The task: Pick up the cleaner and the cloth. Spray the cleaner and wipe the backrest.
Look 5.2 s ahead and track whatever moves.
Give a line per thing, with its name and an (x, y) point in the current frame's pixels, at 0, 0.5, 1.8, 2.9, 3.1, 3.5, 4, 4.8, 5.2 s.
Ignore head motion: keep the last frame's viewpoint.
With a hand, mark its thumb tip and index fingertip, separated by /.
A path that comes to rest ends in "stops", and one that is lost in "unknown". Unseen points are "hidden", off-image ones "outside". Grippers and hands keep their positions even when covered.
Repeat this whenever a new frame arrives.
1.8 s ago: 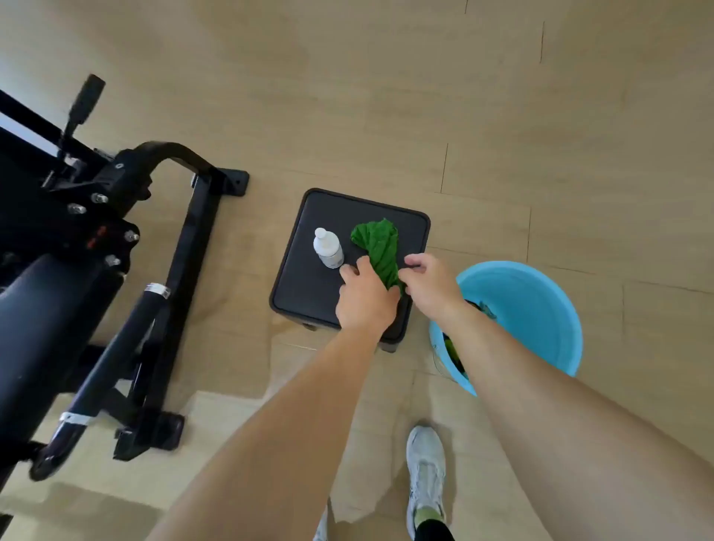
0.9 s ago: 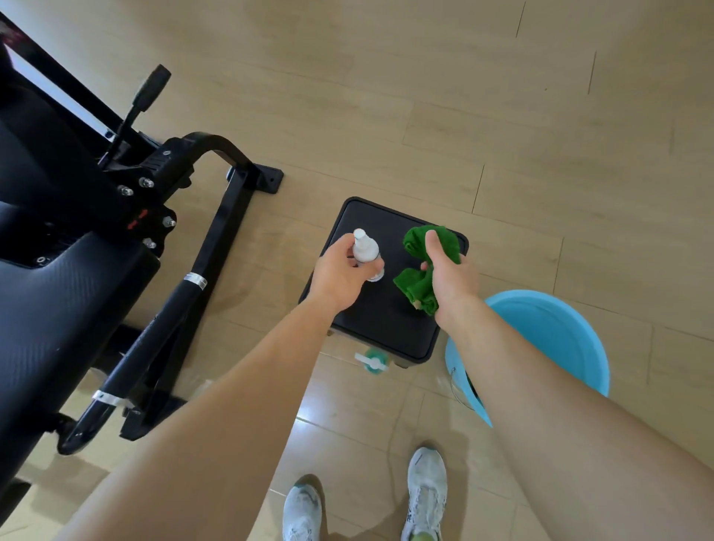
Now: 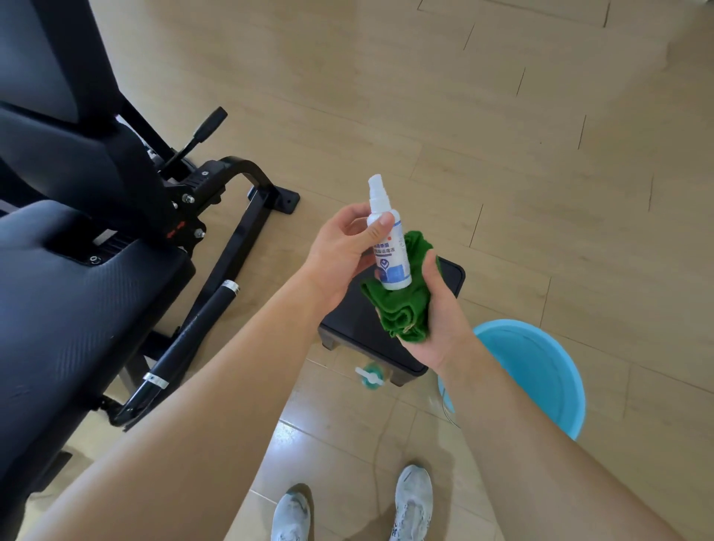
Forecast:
small white spray bottle: (388, 240) (372, 223) hidden outside outside outside outside outside outside
green cloth: (406, 292) (389, 287) outside hidden outside outside outside outside outside
left hand: (391, 218)/(387, 218) (352, 195)/(371, 204) unknown
right hand: (419, 255)/(384, 256) (384, 258)/(361, 251) unknown

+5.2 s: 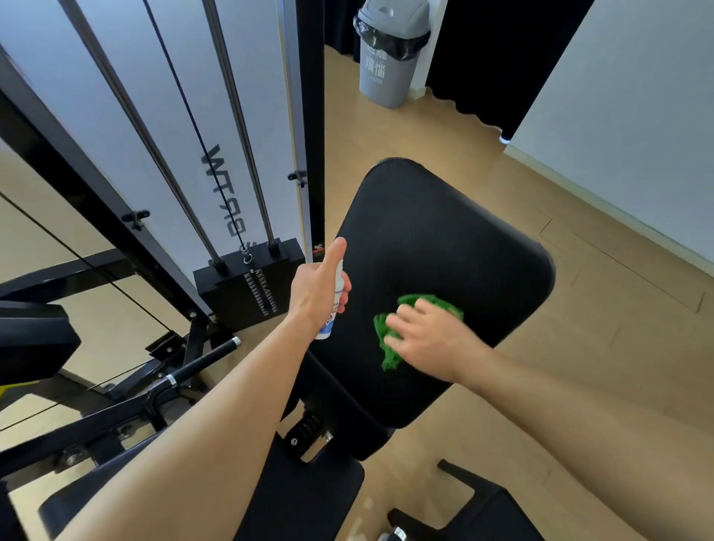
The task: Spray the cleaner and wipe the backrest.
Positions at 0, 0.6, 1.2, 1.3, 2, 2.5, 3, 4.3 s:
small white spray bottle: (336, 297) (326, 281) (302, 279) (299, 281) (311, 352) (308, 379) (291, 389) (359, 434)
green cloth: (408, 323) (396, 162) (367, 214) (350, 278) (389, 271) (346, 251) (313, 282) (386, 305)
left hand: (342, 240)/(348, 290) (332, 229)/(335, 278) (299, 228)/(312, 273) (295, 228)/(309, 275) (309, 306)/(319, 347) (297, 337)/(314, 373) (274, 349)/(296, 380) (356, 388)/(367, 434)
right hand: (406, 339)/(399, 334) (399, 178)/(388, 150) (355, 233)/(342, 211) (341, 297)/(332, 285) (411, 290)/(385, 267) (351, 265)/(338, 249) (311, 299)/(304, 286) (402, 319)/(389, 306)

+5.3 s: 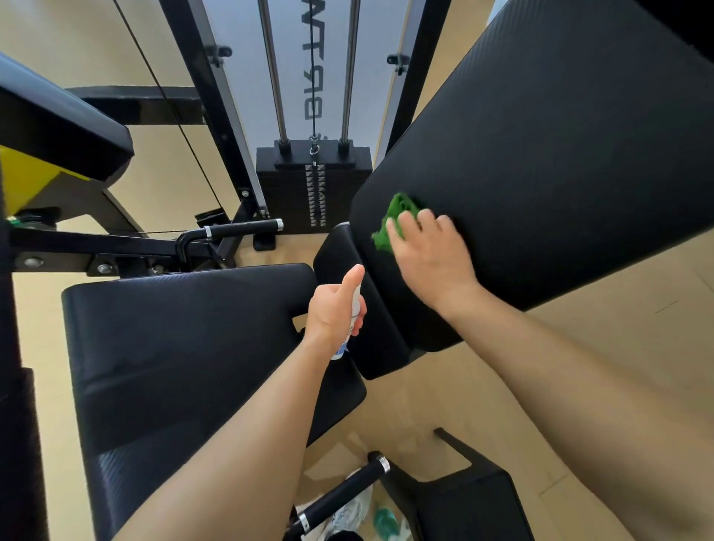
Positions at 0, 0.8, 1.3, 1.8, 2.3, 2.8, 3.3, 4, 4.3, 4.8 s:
small white spray bottle: (353, 318) (332, 300) (334, 291) (374, 283) (614, 313) (650, 308) (613, 310) (566, 313) hidden hidden
green cloth: (399, 221) (364, 240) (374, 283) (431, 292) outside outside outside (642, 253) (556, 369) (607, 270)
left hand: (357, 266)/(361, 314) (339, 252)/(342, 297) (338, 242)/(343, 287) (395, 221)/(387, 284) (682, 248)/(598, 330) outside/(608, 335) (640, 218)/(564, 293) (605, 259)/(552, 323) (577, 311)/(522, 354) (496, 329)/(457, 375)
right hand: (413, 241)/(400, 223) (374, 253)/(372, 251) (385, 296)/(377, 284) (453, 309)/(435, 291) outside outside (684, 219)/outside (602, 262)/(626, 244) (547, 370)/(589, 350) (579, 274)/(614, 264)

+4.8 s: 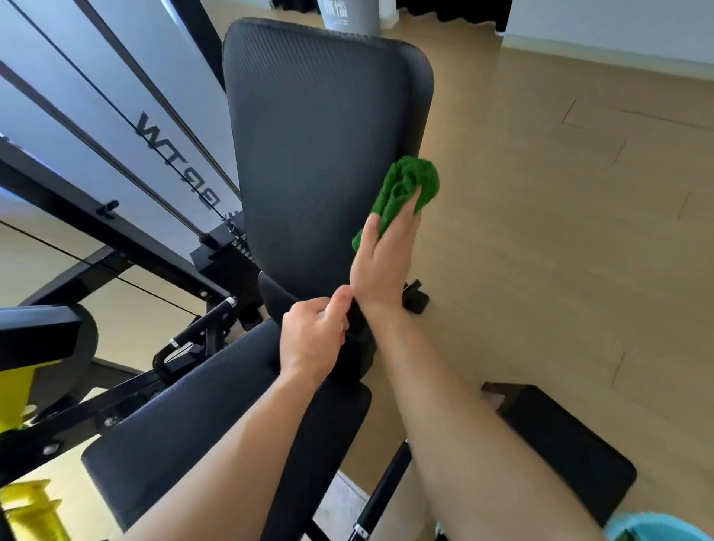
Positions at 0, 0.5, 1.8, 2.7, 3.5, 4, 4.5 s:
small white spray bottle: hidden hidden hidden hidden (260, 73) (207, 76) (192, 94)
green cloth: (399, 194) (400, 204) (384, 290) (394, 44) outside (330, 22) (285, 39)
left hand: (342, 287)/(343, 336) (312, 284)/(316, 330) (297, 329)/(301, 374) (303, 140)/(317, 214) outside/(288, 50) outside/(227, 58) (194, 17)/(206, 73)
right hand: (377, 211)/(407, 185) (373, 223)/(400, 205) (388, 298)/(404, 283) (405, 62)/(406, 32) outside (320, 48)/(325, 13) (301, 75)/(272, 65)

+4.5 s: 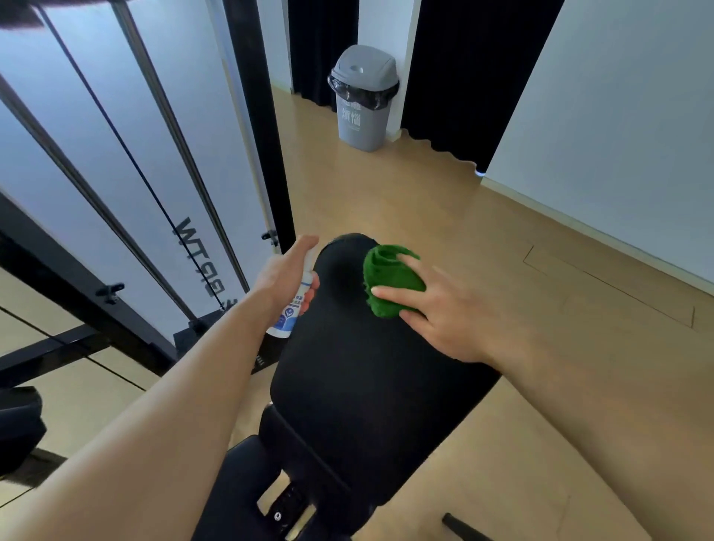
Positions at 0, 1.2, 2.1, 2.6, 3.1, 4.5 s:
small white spray bottle: (297, 296) (309, 326) (252, 291) (236, 309) (242, 354) (234, 405)
green cloth: (392, 279) (395, 284) (328, 236) (319, 234) (319, 242) (294, 297)
left hand: (315, 236)/(315, 283) (331, 263)/(328, 315) (271, 237)/(266, 282) (252, 255)/(252, 299) (261, 305)/(255, 350) (248, 358)/(246, 403)
right hand: (400, 312)/(374, 292) (382, 309)/(359, 292) (312, 248)/(315, 241) (306, 249)/(317, 238) (292, 263)/(306, 256) (273, 323)/(288, 314)

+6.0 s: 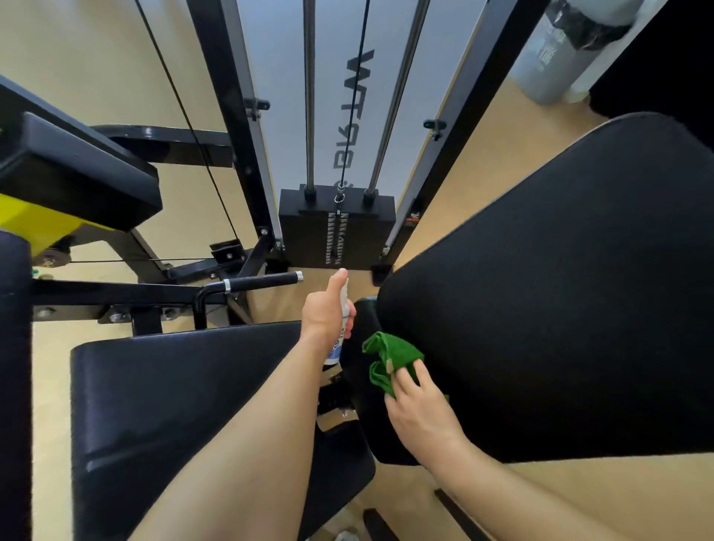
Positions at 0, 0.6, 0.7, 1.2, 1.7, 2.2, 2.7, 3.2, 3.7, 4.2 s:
small white spray bottle: (341, 321) (348, 406) (348, 397) (325, 389) (313, 386) (319, 394) (323, 401) (313, 402) (356, 452) (351, 490)
green cloth: (393, 359) (423, 330) (413, 309) (356, 352) (355, 374) (364, 340) (348, 313) (344, 353) (399, 335) (393, 430)
left hand: (341, 270)/(353, 313) (343, 353)/(356, 400) (348, 347)/(358, 392) (312, 344)/(332, 378) (292, 343)/(316, 371) (307, 349)/(325, 381) (315, 357)/(329, 393) (299, 360)/(318, 390) (353, 400)/(363, 447) (344, 434)/(358, 482)
right hand: (398, 402)/(389, 372) (426, 321)/(426, 308) (414, 301)/(416, 283) (344, 380)/(341, 360) (351, 409)/(343, 386) (351, 374)/(347, 357) (340, 327)/(336, 317) (338, 389)/(331, 367) (407, 338)/(379, 326) (378, 466)/(373, 447)

